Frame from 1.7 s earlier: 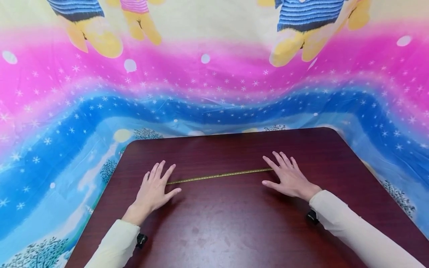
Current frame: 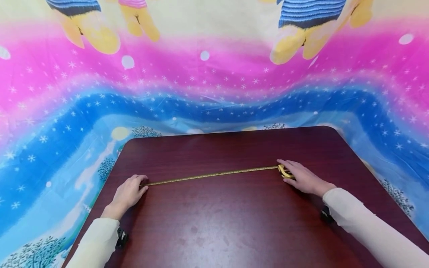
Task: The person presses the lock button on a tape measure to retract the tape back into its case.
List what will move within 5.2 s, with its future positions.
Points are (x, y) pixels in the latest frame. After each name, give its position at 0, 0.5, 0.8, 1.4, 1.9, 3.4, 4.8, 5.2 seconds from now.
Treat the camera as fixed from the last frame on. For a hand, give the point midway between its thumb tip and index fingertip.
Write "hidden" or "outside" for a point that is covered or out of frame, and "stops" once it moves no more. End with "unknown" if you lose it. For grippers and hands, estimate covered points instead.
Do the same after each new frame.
yellow and black tape measure: (286, 172) (287, 171) (290, 172) (295, 171) (297, 169) (294, 173) (284, 172) (282, 172)
left hand: (148, 185) (144, 187) (144, 183) (146, 179) (147, 178) (151, 180) (155, 180) (158, 180)
right hand: (284, 170) (285, 170) (288, 172) (294, 176) (295, 175) (292, 173) (282, 172) (279, 173)

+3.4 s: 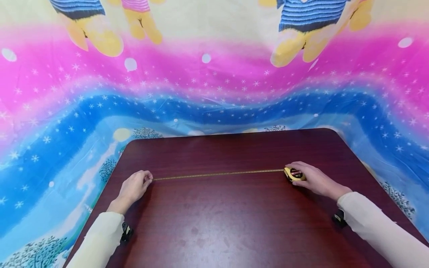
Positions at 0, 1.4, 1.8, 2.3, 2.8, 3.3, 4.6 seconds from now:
yellow and black tape measure: (294, 174) (284, 174) (282, 173) (280, 175) (277, 175) (275, 175) (272, 177)
left hand: (152, 181) (156, 181) (159, 181) (162, 182) (164, 182) (166, 180) (170, 182)
right hand: (292, 175) (282, 174) (280, 174) (278, 176) (275, 176) (274, 176) (269, 178)

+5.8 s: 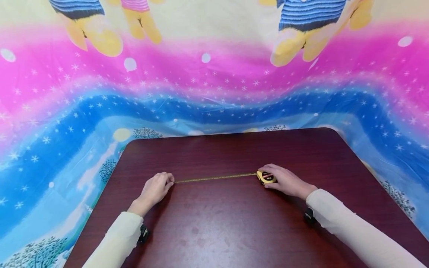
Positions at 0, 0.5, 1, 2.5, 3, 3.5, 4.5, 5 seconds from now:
yellow and black tape measure: (267, 177) (265, 177) (262, 179) (255, 177) (253, 177) (252, 177) (247, 177) (246, 178)
left hand: (174, 185) (175, 184) (176, 185) (184, 184) (187, 182) (189, 181) stops
right hand: (264, 178) (262, 179) (259, 180) (253, 180) (251, 179) unknown

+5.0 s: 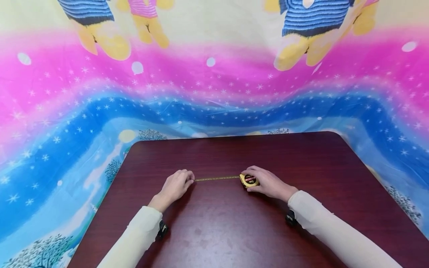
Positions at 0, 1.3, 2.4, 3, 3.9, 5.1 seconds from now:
yellow and black tape measure: (249, 180) (247, 181) (244, 182) (243, 182) (240, 183) (236, 185)
left hand: (195, 182) (202, 181) (211, 182) (215, 182) (221, 183) (227, 181)
right hand: (246, 182) (244, 183) (241, 183) (240, 184) (237, 186) (233, 185)

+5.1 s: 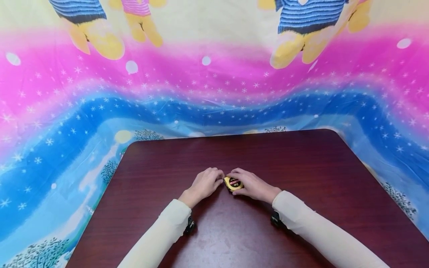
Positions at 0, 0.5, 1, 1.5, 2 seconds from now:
yellow and black tape measure: (234, 184) (234, 184) (234, 183) (241, 179) (250, 178)
right hand: (231, 185) (231, 185) (232, 184) (239, 180) (248, 180)

